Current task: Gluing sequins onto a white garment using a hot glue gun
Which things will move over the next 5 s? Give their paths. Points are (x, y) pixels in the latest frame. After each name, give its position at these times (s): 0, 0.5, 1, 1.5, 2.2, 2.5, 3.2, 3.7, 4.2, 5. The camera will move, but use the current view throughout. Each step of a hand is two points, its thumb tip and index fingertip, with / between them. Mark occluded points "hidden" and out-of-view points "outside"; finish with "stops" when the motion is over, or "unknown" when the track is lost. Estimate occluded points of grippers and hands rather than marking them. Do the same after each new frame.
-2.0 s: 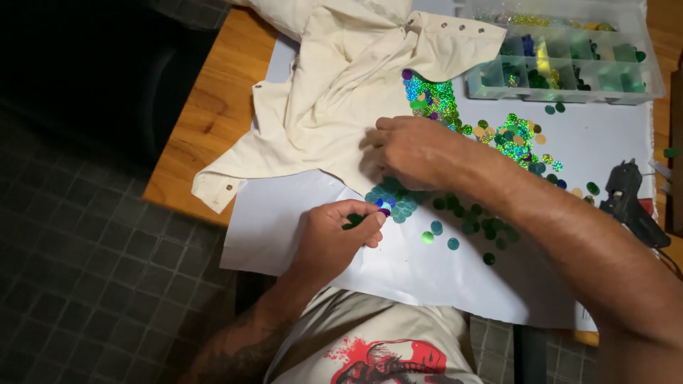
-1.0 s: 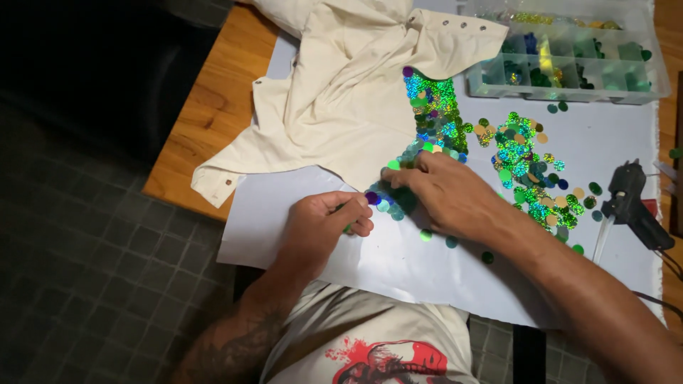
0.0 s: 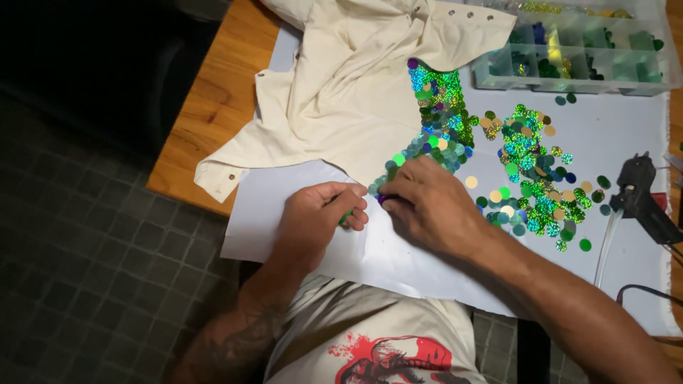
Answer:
black hot glue gun: (640, 192) (640, 192) (640, 192) (640, 192) (640, 192) (640, 192) (634, 189) (563, 190) (419, 168) (407, 171)
purple sequin: (381, 198) (384, 173) stops
small bunch of green sequins: (346, 219) (335, 200) (333, 200) (332, 201) (345, 219) (345, 213) (334, 207) (326, 213) (322, 213) (320, 211)
left hand: (360, 197)/(366, 198) (358, 197)/(366, 198) (358, 197)/(365, 196) (358, 197)/(364, 196) (360, 193)/(367, 198) (355, 191)/(364, 193) (338, 188)/(354, 179) (331, 195)/(354, 190) (332, 192)/(353, 179) (327, 188)/(347, 179)
right hand: (384, 204)/(382, 193) (390, 170)/(392, 173) (384, 169)/(390, 168) (383, 171)/(390, 167) (398, 181)/(381, 177) (394, 198)/(378, 181) (622, 228)/(652, 202) (537, 201)/(556, 234) (410, 177)/(440, 219) (399, 183)/(432, 215)

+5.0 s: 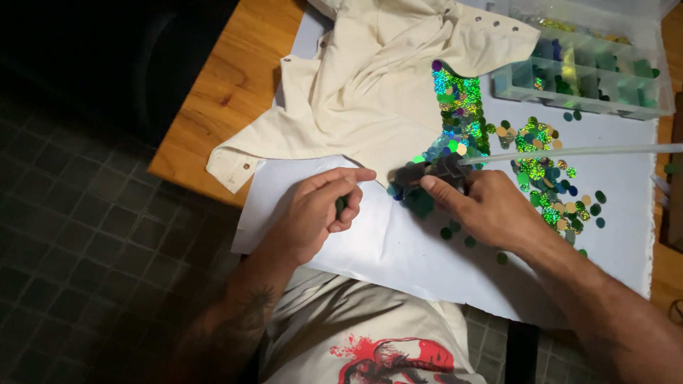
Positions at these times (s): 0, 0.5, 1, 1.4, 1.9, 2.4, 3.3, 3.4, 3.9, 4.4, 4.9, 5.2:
black hot glue gun: (440, 172) (450, 168) (437, 169) (449, 172) (610, 186) (628, 195) (633, 197) stops
small bunch of green sequins: (340, 206) (340, 204) (340, 203) (340, 199) (348, 196) (400, 194) (360, 178) (359, 179) (357, 175) (358, 176) hidden hidden
left hand: (352, 183)/(369, 175) (351, 183)/(368, 175) (347, 185)/(367, 173) (341, 197)/(366, 174) (342, 205)/(372, 176) (403, 186)/(407, 172) (358, 177)/(366, 158) (359, 178)/(365, 158) (355, 176)/(363, 159) (355, 175)/(363, 158) (365, 200)/(368, 212) (375, 200)/(404, 182)
right hand: (425, 183)/(453, 217) (435, 176)/(457, 212) (425, 180)/(451, 213) (436, 187)/(459, 198) (613, 237)/(633, 161) (626, 237)/(660, 170) (472, 189)/(475, 186) (444, 183)/(444, 183) (399, 172)/(403, 170) (394, 173)/(404, 163) (435, 178)/(422, 164) (430, 204)/(430, 197)

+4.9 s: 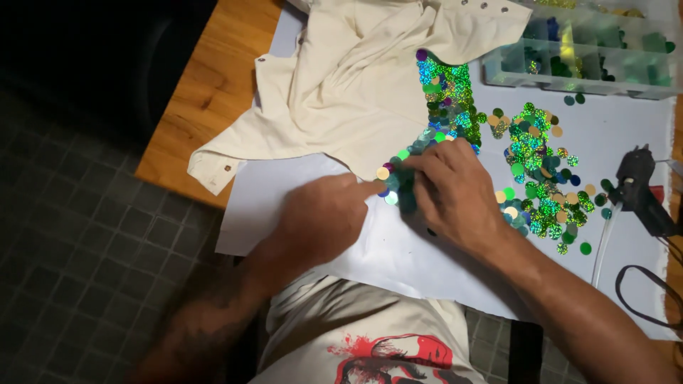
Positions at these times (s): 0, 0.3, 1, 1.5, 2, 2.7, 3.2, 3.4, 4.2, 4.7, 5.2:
green glitter sequin: (372, 187) (372, 187) (372, 187) (383, 173) (395, 160) (395, 177) (396, 170) (392, 169) (376, 154) (384, 168) (380, 177)
small bunch of green sequins: hidden hidden hidden (322, 194) (351, 164) (361, 170) (353, 166) (349, 163) (335, 156) (342, 168) (334, 172)
left hand: (347, 200)/(352, 212) (358, 199)/(387, 180) (329, 209)/(358, 184) (320, 194)/(349, 190) (383, 165)/(389, 162) (381, 172)/(385, 180) (382, 170)/(389, 169) (383, 170)/(383, 168) (366, 158)/(366, 156) (379, 168)/(371, 169) (362, 172)/(363, 173)
right hand: (419, 175)/(405, 161) (412, 202)/(410, 195) (434, 184)/(425, 164) (365, 197)/(365, 190) (394, 158)/(395, 152) (403, 185)/(405, 187) (403, 175)/(404, 179) (397, 175)/(399, 178) (407, 194)/(385, 178) (394, 180)/(391, 179) (390, 180)/(393, 180)

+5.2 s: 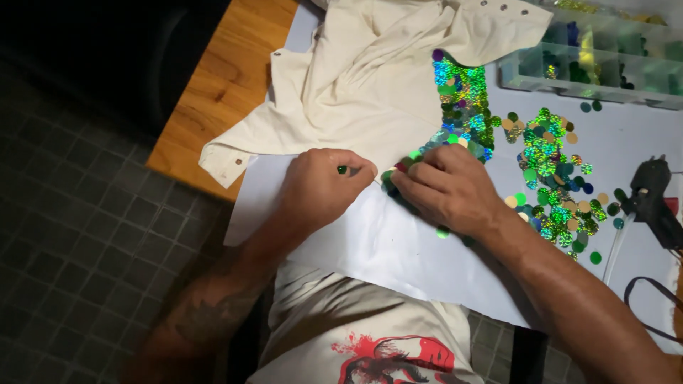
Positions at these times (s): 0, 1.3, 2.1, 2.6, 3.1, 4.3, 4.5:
black hot glue gun: (654, 196) (654, 196) (651, 193) (679, 183) (439, 189) (429, 181) (421, 199)
small bunch of green sequins: (341, 170) (333, 168) (321, 170) (330, 196) hidden hidden hidden
left hand: (369, 171)/(370, 172) (351, 163)/(365, 158) (311, 177)/(343, 161) (340, 180)/(349, 176) stops
right hand: (397, 180)/(400, 180) (409, 197)/(382, 177) (650, 235)/(669, 192) (648, 189)/(677, 188) (424, 196)/(455, 234) (414, 187)/(452, 227) (412, 214)/(427, 200)

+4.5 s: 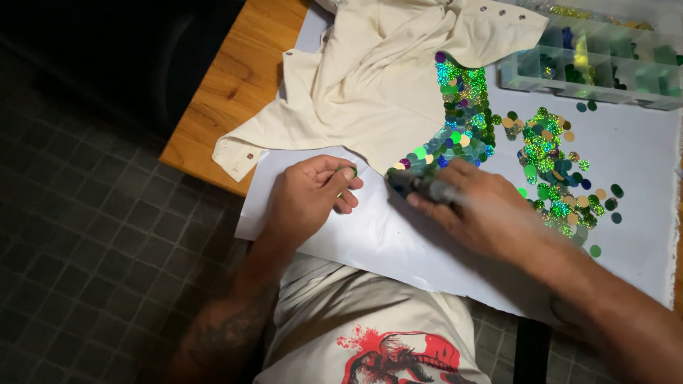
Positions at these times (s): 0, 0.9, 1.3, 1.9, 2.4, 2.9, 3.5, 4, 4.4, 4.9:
black hot glue gun: (429, 188) (657, 207) stops
green glitter sequin: (352, 171) (367, 175) (397, 175) (394, 172) (394, 179) (385, 178) (389, 178) stops
small bunch of green sequins: hidden (352, 198) (349, 189) (344, 177) (340, 166) hidden hidden hidden hidden hidden
left hand: (348, 172)/(355, 171) (367, 177)/(366, 181) (395, 176)/(391, 189) (383, 169)/(383, 187) (356, 164)/(369, 177) (352, 172)/(367, 169) (357, 184)/(376, 177) (354, 181)/(373, 170) (352, 180)/(371, 170) (355, 183)/(380, 172)
right hand: (420, 204)/(433, 191) (642, 238)/(676, 184) (495, 185)/(505, 165) (395, 176)/(406, 185) (406, 174)/(412, 180) (392, 177)/(397, 175) (406, 168)/(411, 163) (403, 203)/(385, 179) (402, 202)/(387, 177) (431, 188)/(417, 162)

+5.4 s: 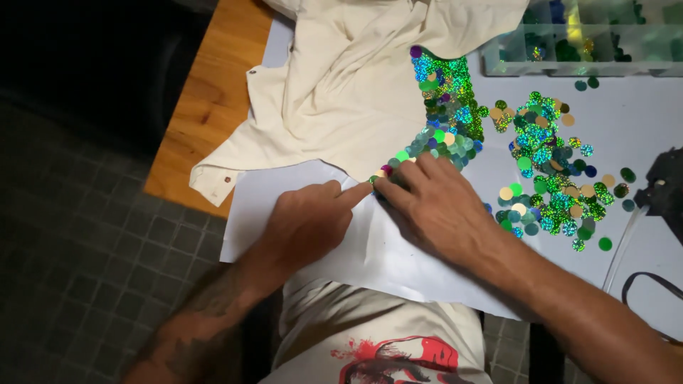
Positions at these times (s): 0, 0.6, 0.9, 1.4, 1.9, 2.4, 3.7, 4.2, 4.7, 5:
white garment with sequin trim: (341, 84) (341, 84) (341, 84) (341, 82) (348, 74) (335, 62) stops
left hand: (341, 203)/(367, 184) (339, 204)/(365, 182) (337, 197)/(371, 181) (322, 165)/(327, 158) (305, 100)/(294, 97) (263, 76)/(267, 74) (351, 178)/(346, 157) (292, 138)/(284, 103) (299, 125)/(302, 121) (296, 140)/(296, 144)
right hand: (387, 199)/(376, 180) (430, 188)/(407, 158) (399, 201)/(384, 172) (435, 190)/(409, 160) (400, 191)/(398, 156) (385, 175)/(373, 147) (408, 152)/(408, 157) unknown

